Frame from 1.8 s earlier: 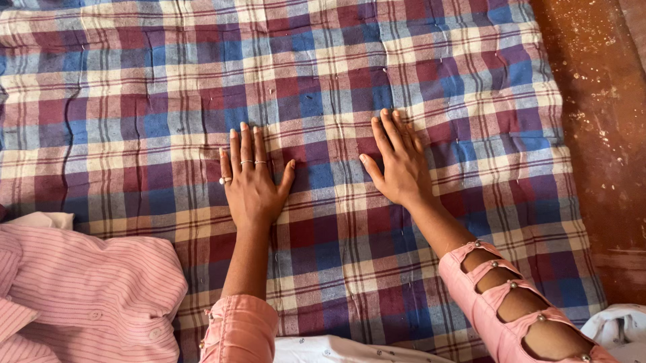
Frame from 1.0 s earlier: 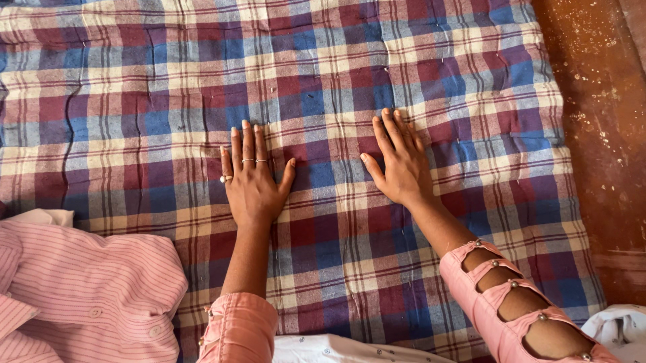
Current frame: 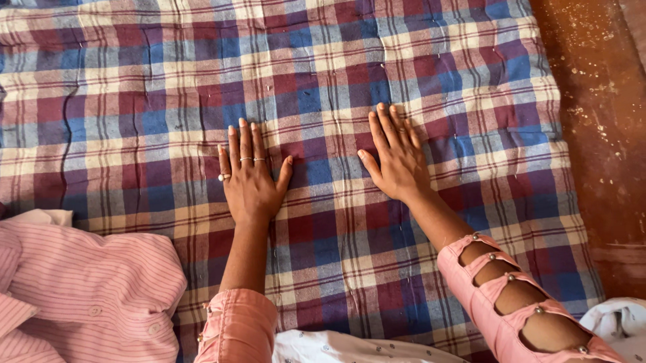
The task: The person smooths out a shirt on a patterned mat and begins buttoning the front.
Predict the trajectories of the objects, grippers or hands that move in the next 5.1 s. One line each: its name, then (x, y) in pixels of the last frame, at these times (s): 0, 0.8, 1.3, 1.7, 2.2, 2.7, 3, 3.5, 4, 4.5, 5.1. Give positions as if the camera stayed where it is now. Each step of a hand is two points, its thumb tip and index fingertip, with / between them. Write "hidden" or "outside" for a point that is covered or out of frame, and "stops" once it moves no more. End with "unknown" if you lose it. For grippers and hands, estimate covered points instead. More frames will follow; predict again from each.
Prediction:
pink striped button-up shirt: (86, 294) (86, 294) (86, 294) outside outside outside outside (290, 234) (296, 231) (295, 287) (302, 273)
left hand: (290, 156)/(251, 125) (214, 227)/(160, 205) (66, 330)/outside outside outside (95, 335)/(48, 315) (171, 258)/(110, 242) (250, 224)/(233, 201) (251, 224)/(200, 229) (228, 275)/(213, 232) (152, 185)/(92, 133)
right hand: (361, 152)/(374, 112) (286, 250)/(294, 195) outside/(136, 300) outside/(74, 350) (152, 334)/(81, 335) (150, 313)/(141, 314) (207, 243)/(200, 235) (360, 245)/(352, 197) (326, 192)/(329, 149) (340, 266)/(333, 212) (516, 134)/(511, 63)

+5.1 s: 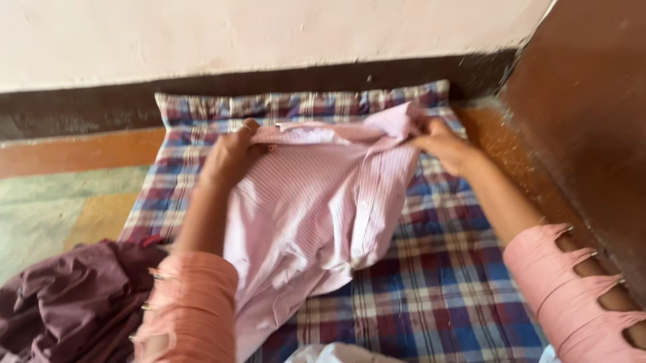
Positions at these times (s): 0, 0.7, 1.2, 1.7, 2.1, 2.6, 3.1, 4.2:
pink striped button-up shirt: (313, 207) (329, 112) (333, 116) (351, 145) (372, 142) (346, 174) (354, 169) (376, 241)
left hand: (270, 145)/(258, 131) (235, 29)/(228, 13) (222, 56)/(218, 47) (219, 52)/(220, 43) (252, 86)/(256, 57) (230, 97)/(239, 87) (241, 81)/(239, 80) (265, 167)/(265, 163)
right hand: (402, 147)/(397, 125) (445, 46)/(429, 52) (450, 66)/(455, 34) (486, 89)/(485, 72) (550, 17)/(543, 7) (458, 127)/(448, 128) (453, 70)/(456, 63) (447, 155)/(442, 148)

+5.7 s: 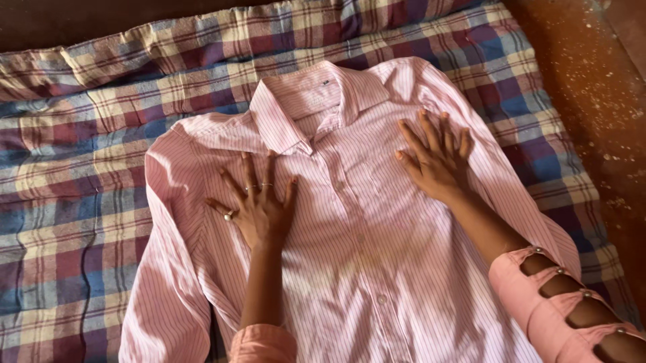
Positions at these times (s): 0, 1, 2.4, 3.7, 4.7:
pink striped button-up shirt: (363, 247) (357, 260) (369, 253) (368, 245) (371, 277)
left hand: (296, 180)/(269, 153) (321, 204)/(298, 178) (258, 295)/(235, 299) (288, 252)/(256, 220) outside
right hand: (400, 154)/(403, 123) (459, 180)/(483, 142) (408, 264)/(413, 232) (418, 209)/(415, 177) outside

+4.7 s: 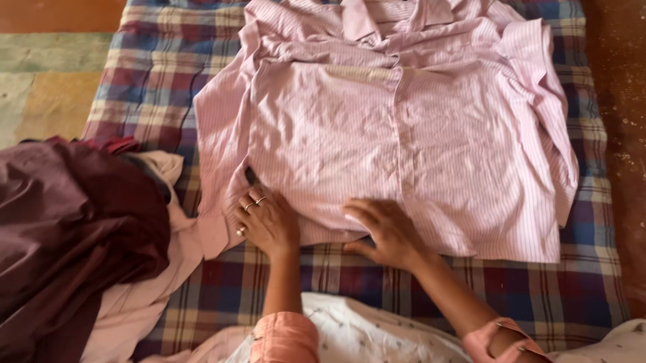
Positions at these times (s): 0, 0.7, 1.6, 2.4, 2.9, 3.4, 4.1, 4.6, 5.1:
pink striped button-up shirt: (394, 126) (387, 139) (403, 131) (400, 127) (404, 135) (399, 131) (409, 126) (396, 96) (388, 97)
left hand: (277, 191)/(252, 190) (261, 195)/(243, 190) (345, 199)/(334, 171) (363, 201)/(349, 170) (426, 251)/(423, 240) (437, 161)/(439, 131) (397, 87)/(390, 71) (328, 18)/(322, 1) outside
right hand: (352, 245)/(353, 204) (350, 227)/(333, 210) (506, 210)/(523, 194) (532, 236)/(572, 204) (541, 229)/(577, 212) (553, 164)/(561, 156) (508, 105)/(517, 95) (454, 18)/outside outside

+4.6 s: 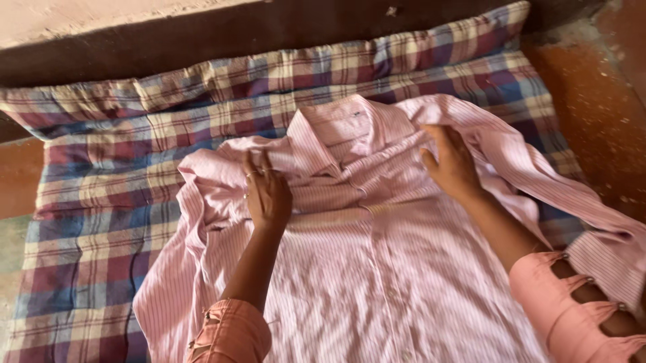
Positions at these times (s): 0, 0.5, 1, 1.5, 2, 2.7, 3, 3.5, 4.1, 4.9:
pink striped button-up shirt: (378, 252) (368, 239) (367, 232) (358, 230) (357, 223) (358, 222) (363, 229) (360, 228) (361, 231) (359, 233)
left hand: (281, 174)/(270, 156) (252, 124)/(240, 109) (308, 162)/(290, 129) (345, 175)/(335, 150) (379, 167)/(374, 138) (246, 194)/(237, 175) (222, 172)/(194, 165) (225, 188)/(192, 170) (200, 262)/(178, 258) (307, 232)/(286, 209)
right hand: (420, 155)/(427, 128) (419, 106)/(430, 89) (415, 159)/(421, 129) (470, 164)/(474, 155) (481, 116)/(505, 108) (386, 181)/(394, 152) (342, 186)/(349, 160) (342, 187)/(347, 161) (342, 188)/(350, 159) (336, 194)/(348, 160)

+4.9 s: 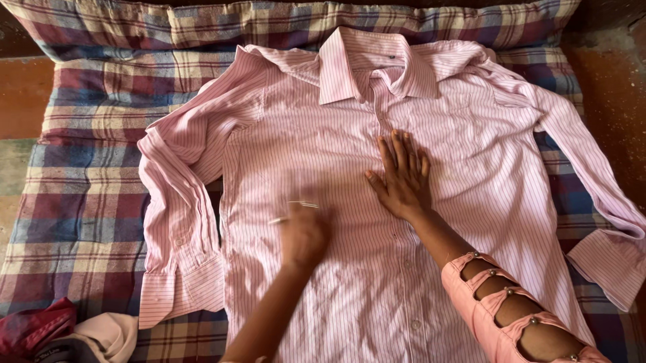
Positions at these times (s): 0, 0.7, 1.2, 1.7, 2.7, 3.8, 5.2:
pink striped button-up shirt: (389, 217) (392, 222) (397, 229) (397, 222) (412, 238) (420, 237) (419, 238)
left hand: (333, 209)/(313, 182) (350, 220)/(342, 187) (354, 228)/(350, 194) (356, 230)/(351, 197) (306, 311)/(284, 280) (268, 341)/(235, 328) (378, 318)/(375, 279)
right hand: (368, 173)/(385, 138) (399, 192)/(410, 159) (552, 237)/(575, 238) (582, 267)/(579, 266) (579, 328)/(602, 313) (501, 294)/(512, 269) (517, 302)/(529, 271)

